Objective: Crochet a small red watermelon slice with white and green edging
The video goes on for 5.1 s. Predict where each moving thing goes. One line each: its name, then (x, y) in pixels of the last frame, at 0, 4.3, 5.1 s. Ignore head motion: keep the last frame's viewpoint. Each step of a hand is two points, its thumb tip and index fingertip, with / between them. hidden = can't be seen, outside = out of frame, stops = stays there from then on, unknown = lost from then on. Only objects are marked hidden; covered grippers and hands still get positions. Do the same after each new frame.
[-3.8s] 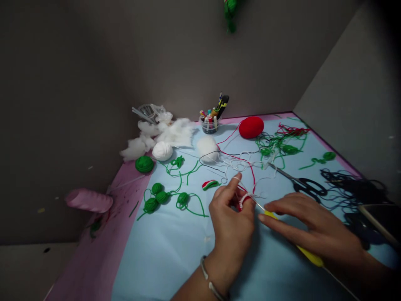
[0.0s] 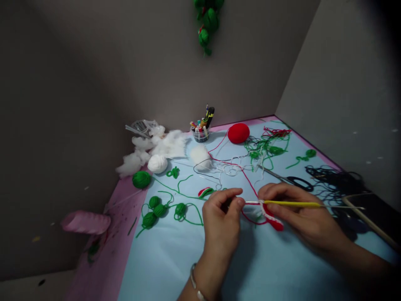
yellow-handled crochet hook: (289, 203) (235, 213) (232, 204)
red crochet piece with white edging: (271, 217) (222, 214) (220, 206)
black-handled scissors: (291, 181) (234, 231) (296, 183)
left hand: (241, 199)/(243, 192) (226, 205)/(230, 209) (220, 197)/(226, 199)
right hand: (265, 203)/(266, 203) (246, 232)/(246, 246) (298, 188)/(290, 179)

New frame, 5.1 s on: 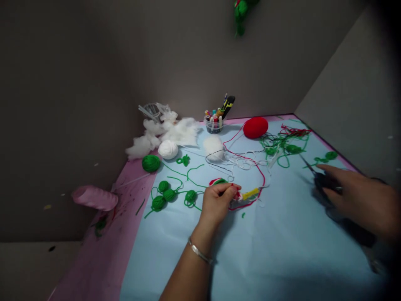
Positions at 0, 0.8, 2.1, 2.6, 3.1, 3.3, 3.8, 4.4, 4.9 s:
yellow-handled crochet hook: (250, 194) (256, 185) (281, 186) (315, 175) (369, 159) (360, 144) (348, 157) outside outside
red crochet piece with white edging: (237, 195) (247, 181) (250, 195) (281, 192) (330, 187) (330, 162) (296, 166) (329, 172) (371, 180)
green working yarn strand: hidden hidden hidden hidden (236, 124) (255, 134) (263, 148) (299, 152) (312, 167)
left hand: (239, 186)/(243, 189) (237, 181)/(237, 182) (232, 178)/(235, 180) (191, 178)/(177, 154) (254, 129)/(245, 110) (276, 146)/(264, 129) (273, 162)/(253, 124) (325, 145)/(294, 152) (318, 154)/(314, 157)
right hand: (317, 186)/(310, 177) (259, 186)/(248, 182) (253, 182)/(249, 183) unknown

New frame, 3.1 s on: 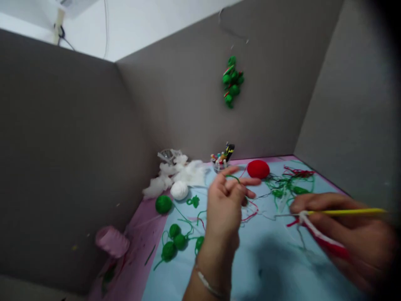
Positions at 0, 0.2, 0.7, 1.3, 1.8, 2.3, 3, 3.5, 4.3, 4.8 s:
yellow-handled crochet hook: (341, 212) (325, 200) (326, 209) (362, 222) (396, 234) (374, 233) (321, 225) (343, 224) (392, 220) (388, 226)
red crochet piece with white edging: (323, 237) (310, 213) (290, 215) (310, 223) (332, 231) (308, 224) (292, 218) (297, 228) (306, 236) (306, 233)
green working yarn strand: (234, 178) (254, 183) (263, 194) (284, 203) (296, 217) (294, 204) (285, 202) (296, 211) (301, 213) (294, 197)
left hand: (247, 184)/(239, 169) (272, 194)/(261, 178) (274, 209)/(252, 173) (298, 200)/(283, 203) (296, 206)/(296, 208) (367, 228)/(318, 221) (313, 212)/(311, 223) (305, 224)/(326, 243) (331, 227)/(337, 247) (325, 217)/(307, 194)
right hand: (308, 212)/(309, 211) (295, 199)/(299, 198) (281, 201)/(276, 194) (303, 204)/(298, 193) (330, 218)/(327, 209) (314, 216)/(309, 208) (339, 239)/(344, 237) unknown

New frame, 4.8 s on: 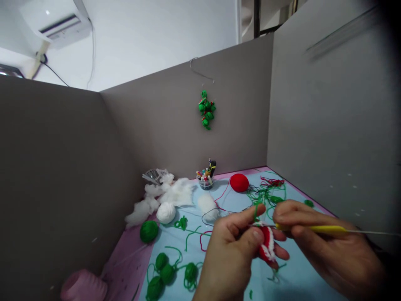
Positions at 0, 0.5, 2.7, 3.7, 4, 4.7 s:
yellow-handled crochet hook: (313, 228) (311, 234) hidden (312, 225) (298, 225) (346, 267)
red crochet piece with white edging: (267, 244) (268, 242) hidden (320, 264) (303, 263) (272, 247)
green working yarn strand: (256, 212) (246, 217) (275, 239) (269, 239) (259, 221) (251, 211)
left hand: (274, 228)/(267, 207) (277, 230)/(264, 213) (276, 247)/(260, 232) (249, 244)/(280, 256) (260, 245)/(277, 226) (271, 229)/(257, 202)

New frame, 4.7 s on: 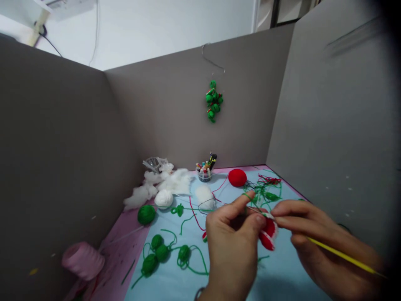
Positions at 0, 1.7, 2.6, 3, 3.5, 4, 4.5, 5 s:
yellow-handled crochet hook: (335, 252) (335, 219) (283, 207) (324, 236) (313, 231) (309, 224) (337, 263) (288, 199)
red crochet piece with white edging: (268, 232) (255, 239) (260, 237) (261, 225) (264, 224) (263, 218) (264, 220) (266, 225)
green working yarn strand: (251, 199) (251, 209) (261, 216) (253, 202) (258, 206) (256, 202) (255, 199) (258, 206)
left hand: (269, 215)/(258, 191) (281, 235)/(262, 206) (279, 235)/(278, 224) (280, 222)/(257, 201) (279, 228)/(260, 201) (278, 219)/(259, 196) (276, 223)/(255, 192) (270, 225)/(260, 200)
right hand: (288, 235)/(277, 225) (305, 222)/(296, 218) (284, 204)/(275, 214) (284, 223)/(274, 217) (277, 223)/(278, 220) (278, 221)/(277, 211) (280, 233)/(271, 227) (280, 196)/(272, 204)

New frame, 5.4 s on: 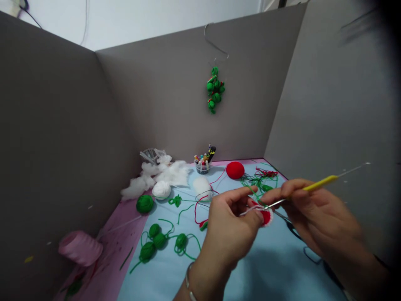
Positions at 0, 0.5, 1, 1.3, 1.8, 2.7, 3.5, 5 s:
yellow-handled crochet hook: (313, 186) (327, 191) (335, 219) (322, 224) (317, 185) (315, 202) (318, 203) (338, 206)
red crochet piece with white edging: (264, 215) (263, 215) (261, 215) (259, 209) (290, 208) (284, 226) (283, 230) (293, 231)
green working yarn strand: (254, 195) (255, 195) (253, 193) (250, 189) (270, 190) (266, 200) (262, 205) (258, 190)
left hand: (270, 214)/(260, 189) (267, 211)/(258, 187) (266, 210)/(258, 188) (264, 208)/(255, 182) (260, 206)/(269, 189) (277, 217)/(269, 199) (254, 200)/(264, 215) (261, 198)/(262, 183)
right hand: (292, 188)/(282, 196) (292, 193)/(283, 198) (278, 209)/(274, 210) (273, 211)/(263, 204) (292, 191)/(289, 189) (279, 207)/(280, 204) (278, 209)/(277, 208) (293, 210)/(290, 210)

